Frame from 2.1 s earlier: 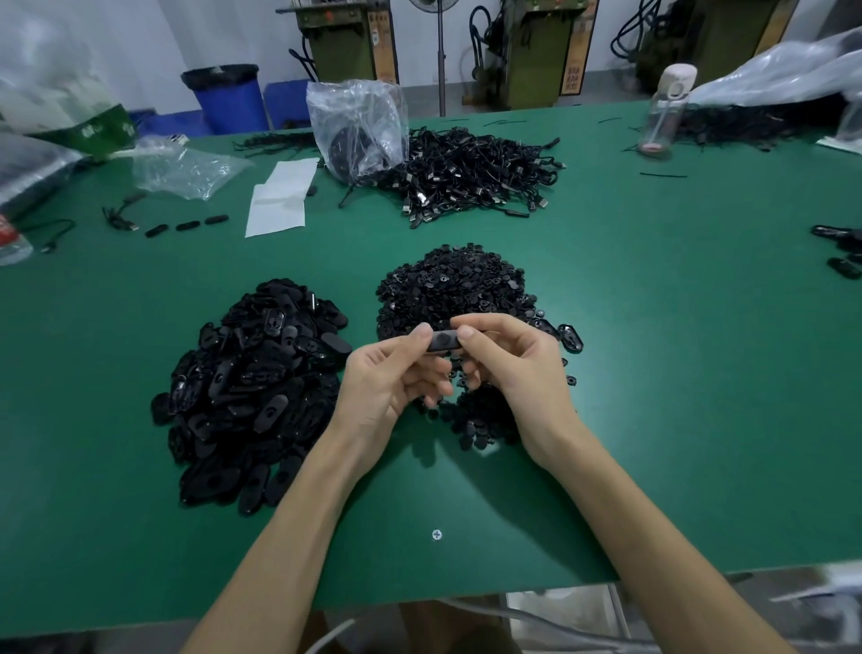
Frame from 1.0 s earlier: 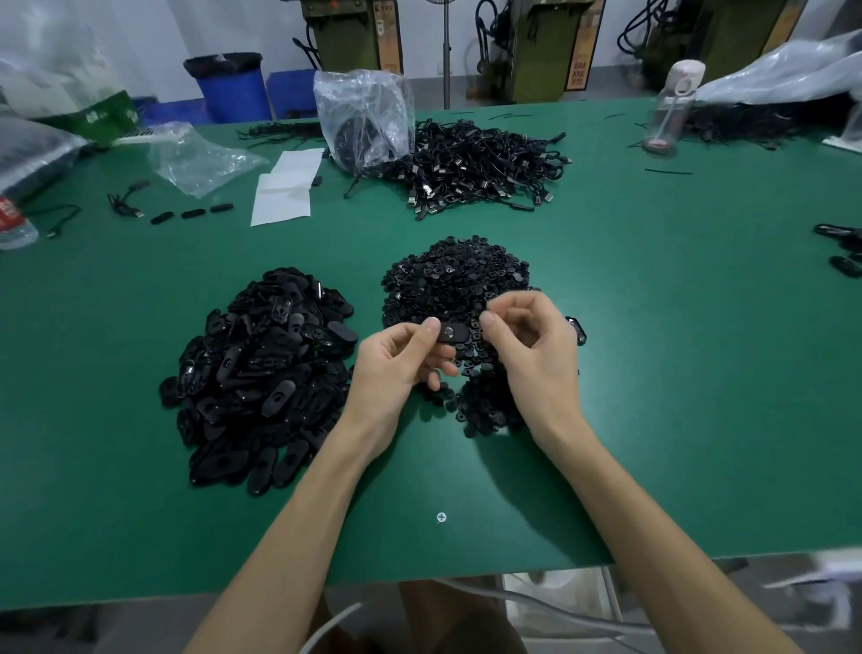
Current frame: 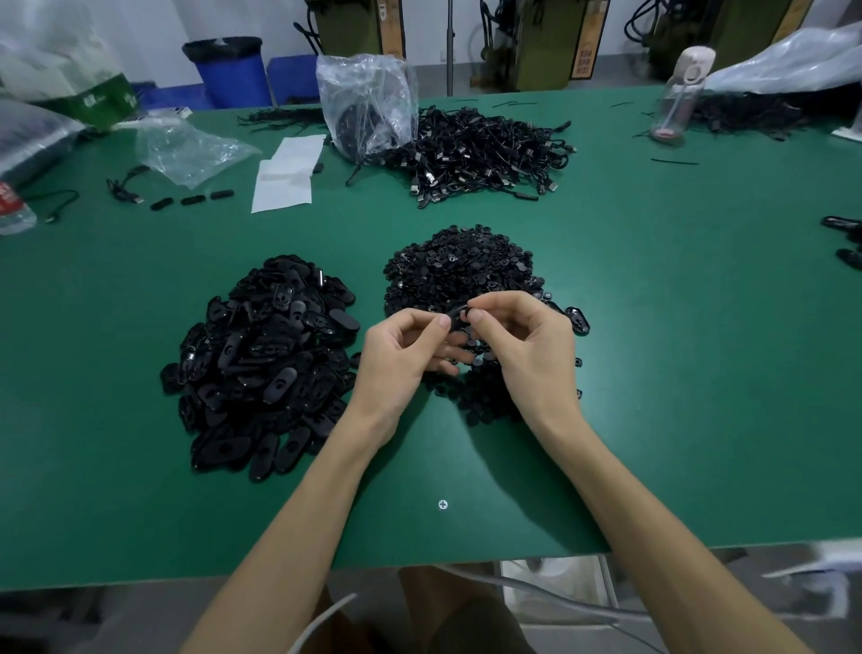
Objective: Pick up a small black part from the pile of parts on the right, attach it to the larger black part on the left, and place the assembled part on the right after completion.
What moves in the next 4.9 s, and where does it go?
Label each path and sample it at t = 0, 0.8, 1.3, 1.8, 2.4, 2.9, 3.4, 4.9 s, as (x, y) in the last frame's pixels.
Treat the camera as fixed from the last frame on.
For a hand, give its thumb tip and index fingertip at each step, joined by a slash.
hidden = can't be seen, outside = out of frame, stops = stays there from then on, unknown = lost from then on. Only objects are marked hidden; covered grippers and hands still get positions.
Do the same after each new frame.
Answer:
right hand: (475, 316)/(472, 307) (469, 320)/(467, 318) (471, 315)/(472, 314) (469, 319)/(469, 320) (464, 326)/(453, 318) (473, 315)/(465, 311) (465, 322)/(462, 323) (469, 320)/(469, 321)

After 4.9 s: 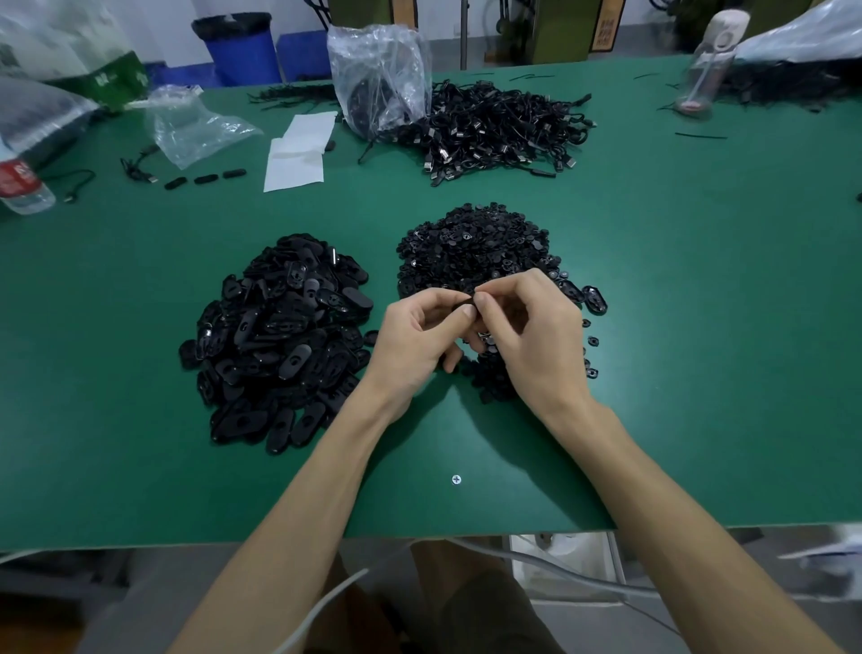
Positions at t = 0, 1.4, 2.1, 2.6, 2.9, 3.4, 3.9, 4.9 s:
black oval plastic shell: (467, 301) (579, 283) stops
left hand: (470, 309)/(474, 308) (458, 292)/(449, 275) (435, 305)/(449, 282) (443, 291)/(447, 282) (452, 293)/(452, 290) (458, 298)/(456, 299) (455, 299)/(455, 301) (438, 294)/(446, 304)
right hand: (484, 297)/(484, 298) (456, 308)/(464, 308) (475, 285)/(480, 267) (477, 284)/(482, 265) (478, 285)/(483, 266) (471, 287)/(478, 270) (472, 290)/(475, 279) (466, 297)/(457, 282)

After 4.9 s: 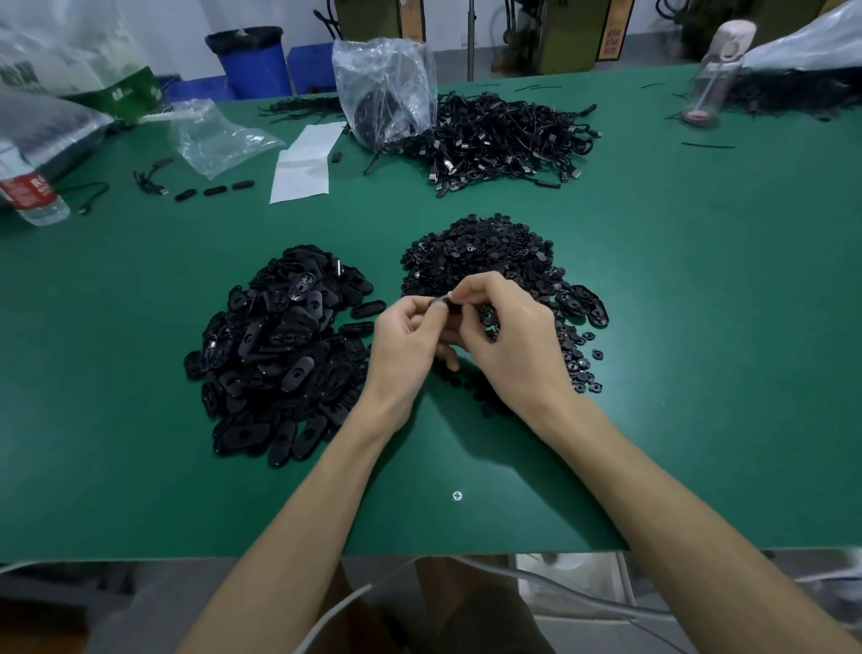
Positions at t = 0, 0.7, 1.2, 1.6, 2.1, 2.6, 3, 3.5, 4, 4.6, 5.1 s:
black oval plastic shell: (443, 302) (451, 303) (453, 306) (456, 309) (449, 316) (454, 312) (457, 307) (461, 302) (572, 292) (573, 292) hidden
left hand: (440, 307)/(448, 316) (455, 309)/(457, 315) (457, 308)/(467, 315) (465, 311)/(469, 317) (455, 324)/(459, 326) (466, 315)/(472, 313) (469, 311)/(472, 308) (462, 308)/(464, 307) (371, 301)/(364, 289) (435, 303)/(437, 288) (448, 314)/(449, 283)
right hand: (468, 311)/(459, 295) (469, 299)/(464, 293) (468, 304)/(469, 295) (473, 302)/(470, 292) (471, 312)/(462, 304) (477, 304)/(466, 300) (482, 299)/(473, 294) (483, 297)/(475, 290) (601, 293)/(580, 279) (467, 319)/(464, 308) (484, 297)/(478, 299)

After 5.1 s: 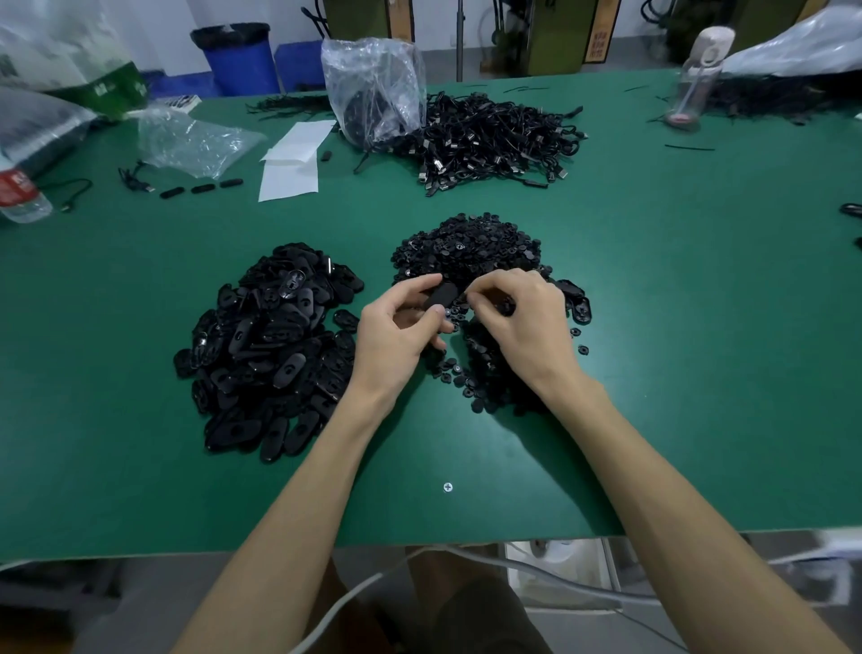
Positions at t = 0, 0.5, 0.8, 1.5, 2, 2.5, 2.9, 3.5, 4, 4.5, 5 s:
black oval plastic shell: (442, 295) (394, 278) (365, 284) stops
black oval plastic shell: hidden hidden hidden hidden (398, 287) (441, 293) (451, 301) (440, 292) (443, 294) (436, 291) (443, 288)
left hand: (438, 311)/(439, 280) (404, 297)/(376, 256) (360, 307)/(366, 257) (354, 312)/(351, 303) (394, 287)/(390, 293) (455, 304)/(450, 289) (442, 289)/(451, 321) (423, 290)/(447, 306) (424, 289)/(444, 310) (414, 284)/(438, 304) (430, 291)/(442, 299)
right hand: (473, 294)/(468, 296) (480, 293)/(476, 294) (481, 297)/(477, 292) (490, 294)/(481, 289) (496, 298)/(488, 291) (487, 298)/(479, 290) (463, 303)/(453, 292) (466, 294)/(467, 280) (475, 285)/(471, 277) (461, 301)/(462, 278) (464, 299)/(469, 284)

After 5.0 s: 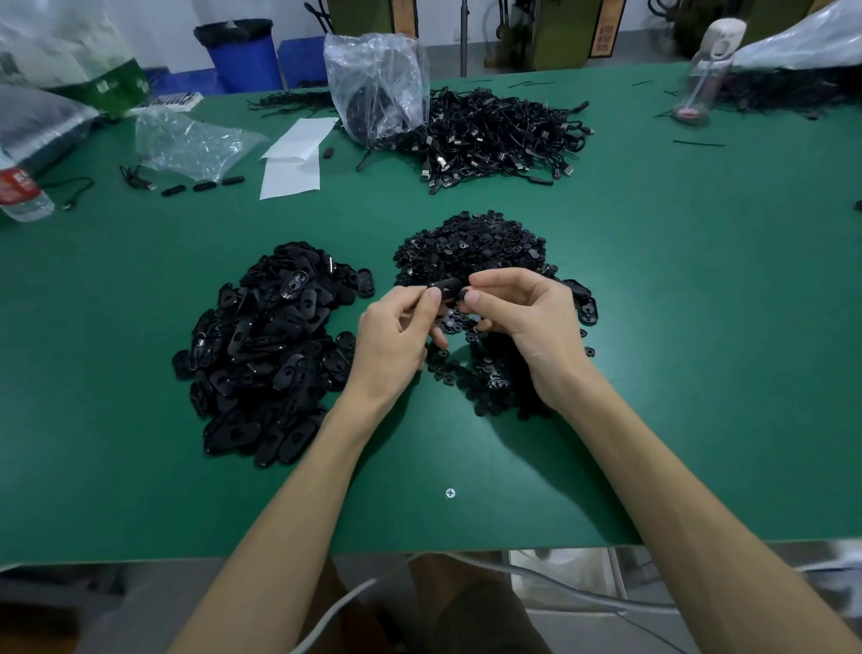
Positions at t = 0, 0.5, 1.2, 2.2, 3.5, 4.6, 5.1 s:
black oval plastic shell: (446, 289) (456, 292) (455, 293) (439, 305) (437, 311) (440, 295) (442, 303)
left hand: (433, 291)/(445, 299) (447, 304)/(449, 303) (448, 304)/(448, 304) (439, 303)/(445, 312) (443, 319)/(445, 318) (443, 299)/(437, 290) (456, 304)/(448, 304)
right hand: (467, 300)/(473, 284) (466, 302)/(477, 283) (469, 296)/(479, 283) (462, 309)/(453, 308) (459, 311)/(451, 303) (458, 304)/(461, 295) (459, 298)/(463, 300)

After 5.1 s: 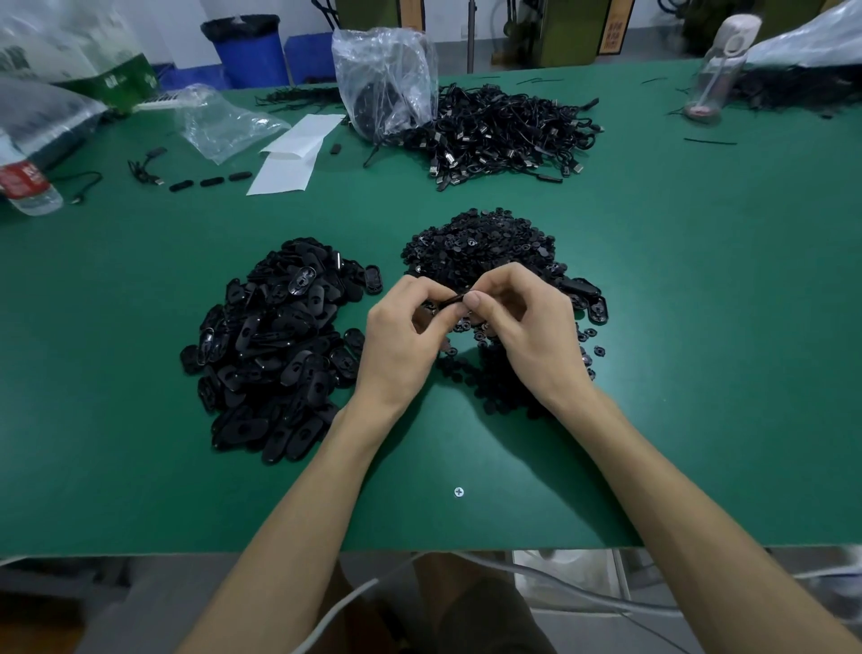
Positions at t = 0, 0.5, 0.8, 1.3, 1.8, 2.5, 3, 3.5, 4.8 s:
black oval plastic shell: (453, 301) (466, 295) (490, 290) (596, 280) (601, 289) stops
black oval plastic shell: hidden hidden hidden hidden (358, 264) (464, 299) (450, 300) (465, 293) (462, 295)
small black button: hidden hidden hidden hidden hidden (492, 298) (486, 290) stops
left hand: (465, 302)/(457, 302) (461, 303)/(454, 303) (468, 304)/(466, 309) (310, 295)/(292, 287) (352, 266)/(353, 262) (475, 309)/(469, 296) (443, 297)/(449, 291) (451, 304)/(452, 296) (447, 299)/(451, 285)
right hand: (469, 295)/(473, 298) (480, 279)/(486, 287) (501, 272)/(512, 277) (601, 276)/(597, 262) (486, 306)/(494, 290) (502, 292)/(496, 293) (490, 288)/(490, 290) (491, 280)/(486, 281) (484, 294)/(487, 284)

